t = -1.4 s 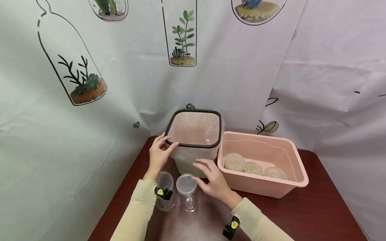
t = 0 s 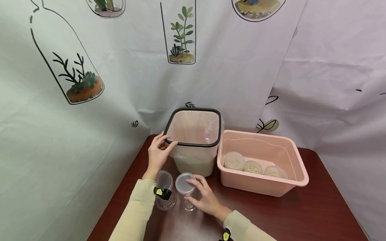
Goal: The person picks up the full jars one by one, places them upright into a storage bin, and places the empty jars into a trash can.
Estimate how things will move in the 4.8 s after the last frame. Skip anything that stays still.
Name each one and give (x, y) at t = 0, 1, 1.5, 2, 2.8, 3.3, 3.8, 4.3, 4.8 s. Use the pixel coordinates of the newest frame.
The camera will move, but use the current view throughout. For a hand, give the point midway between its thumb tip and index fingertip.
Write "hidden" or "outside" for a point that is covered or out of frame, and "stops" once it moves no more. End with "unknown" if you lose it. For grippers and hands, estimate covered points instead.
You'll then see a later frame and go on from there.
empty clear plastic jar with lid: (187, 191) (191, 170) (202, 145) (211, 129) (205, 127) (209, 135) hidden hidden hidden
left hand: (169, 141) (169, 141) (169, 142) (169, 142) (169, 142) (169, 142) (169, 141) (160, 140) (148, 146)
right hand: (182, 193) (192, 169) (208, 146) (218, 129) (206, 128) (204, 134) (206, 135) (194, 141) (172, 166)

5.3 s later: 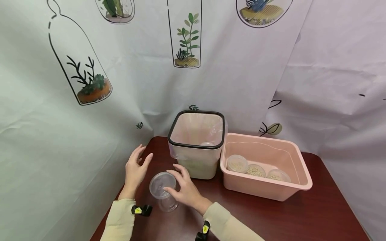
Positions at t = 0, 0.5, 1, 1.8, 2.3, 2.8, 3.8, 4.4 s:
wide empty clear plastic jar with lid: (165, 191) (164, 191) (165, 191) (172, 183) (178, 169) (190, 145) (207, 130) (197, 132)
left hand: (144, 152) (141, 154) (139, 156) (146, 151) (153, 144) (163, 140) (172, 139) (172, 140)
right hand: (162, 183) (159, 190) (159, 195) (168, 185) (176, 170) (196, 147) (206, 130) (197, 131)

